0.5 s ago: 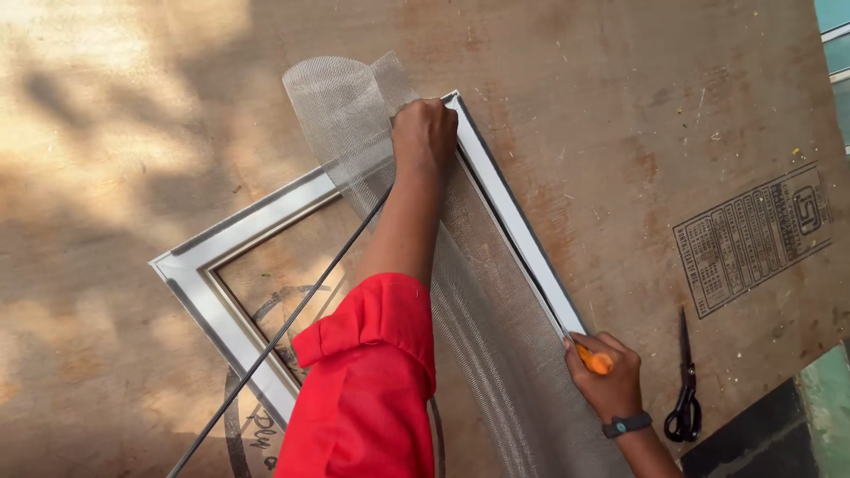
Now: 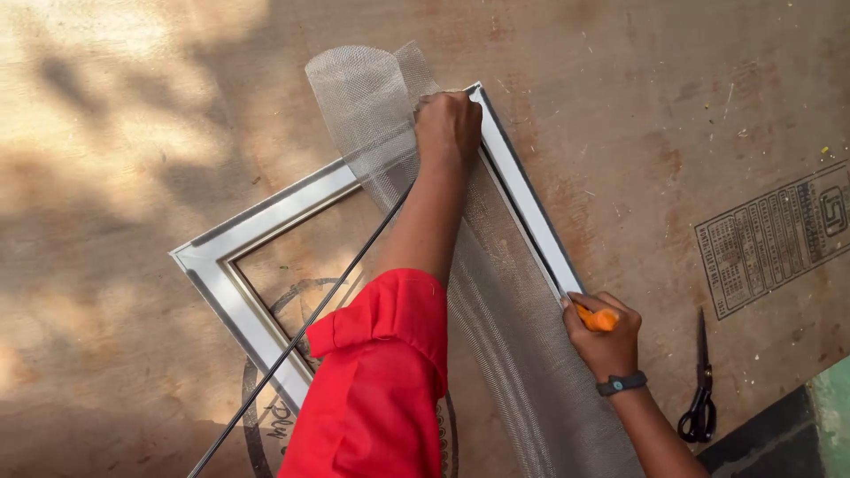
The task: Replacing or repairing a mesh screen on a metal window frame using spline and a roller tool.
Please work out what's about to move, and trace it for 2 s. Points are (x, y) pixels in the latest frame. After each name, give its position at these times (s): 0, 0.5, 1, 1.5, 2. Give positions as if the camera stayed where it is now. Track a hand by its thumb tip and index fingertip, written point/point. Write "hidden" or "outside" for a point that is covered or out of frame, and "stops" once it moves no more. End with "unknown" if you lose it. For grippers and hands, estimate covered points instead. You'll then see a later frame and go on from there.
orange-handled spline tool: (595, 317) (576, 274) (566, 241) (555, 242) (558, 229)
black rubber spline cord: (361, 254) (370, 271) (360, 267) (369, 270) (379, 265)
left hand: (452, 124)/(446, 124) (455, 129)/(440, 116) (454, 133)/(441, 113) (451, 131)/(447, 124) (463, 130)/(459, 136)
right hand: (565, 299)/(568, 290) (551, 272)/(554, 263) (538, 239)/(543, 231) (530, 228)/(536, 222) (520, 217)/(526, 210)

